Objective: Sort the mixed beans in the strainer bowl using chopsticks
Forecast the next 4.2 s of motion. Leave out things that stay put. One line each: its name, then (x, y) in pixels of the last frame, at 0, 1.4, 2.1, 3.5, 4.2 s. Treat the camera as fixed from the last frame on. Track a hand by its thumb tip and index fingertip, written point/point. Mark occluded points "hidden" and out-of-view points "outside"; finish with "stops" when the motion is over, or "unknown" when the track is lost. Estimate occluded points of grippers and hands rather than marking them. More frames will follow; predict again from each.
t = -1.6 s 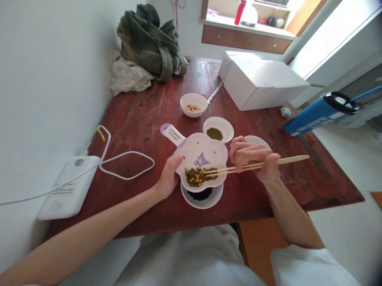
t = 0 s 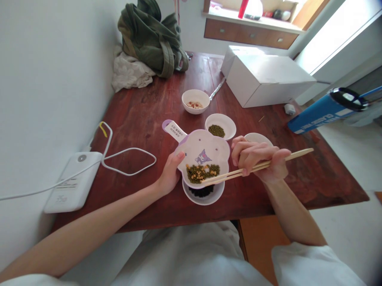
pair of wooden chopsticks: (258, 166) (248, 169) (240, 174) (248, 170) (247, 170)
right hand: (285, 156)/(245, 181) (262, 165)/(230, 179) (246, 176)/(222, 181) (258, 167)/(233, 183) (257, 163)/(234, 184)

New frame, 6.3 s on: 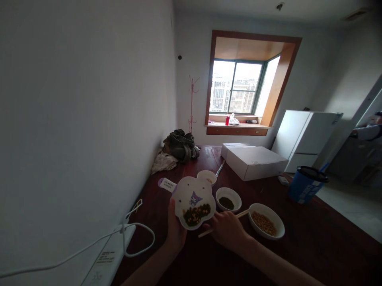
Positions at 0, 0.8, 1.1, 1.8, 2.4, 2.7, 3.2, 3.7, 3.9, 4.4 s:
white and purple flower-shaped strainer bowl: (193, 202) (213, 225) (212, 224) (211, 221) (212, 220) (215, 222) (215, 226) (216, 230) (215, 234) (216, 229)
pair of wooden chopsticks: hidden (259, 232) (268, 209) (255, 245) (269, 206) (264, 204) (259, 208) stops
white bowl of yellow soybeans: (266, 222) (236, 242) (234, 243) (230, 248) (227, 251) stops
left hand: (172, 197)/(183, 190) (199, 213)/(204, 211) (199, 210)/(203, 211) (202, 216)/(200, 216) (204, 213)/(204, 210) (206, 216)/(205, 213) (207, 217)/(205, 217) (201, 222)/(200, 225) (203, 223)/(200, 225) (204, 218)/(203, 222)

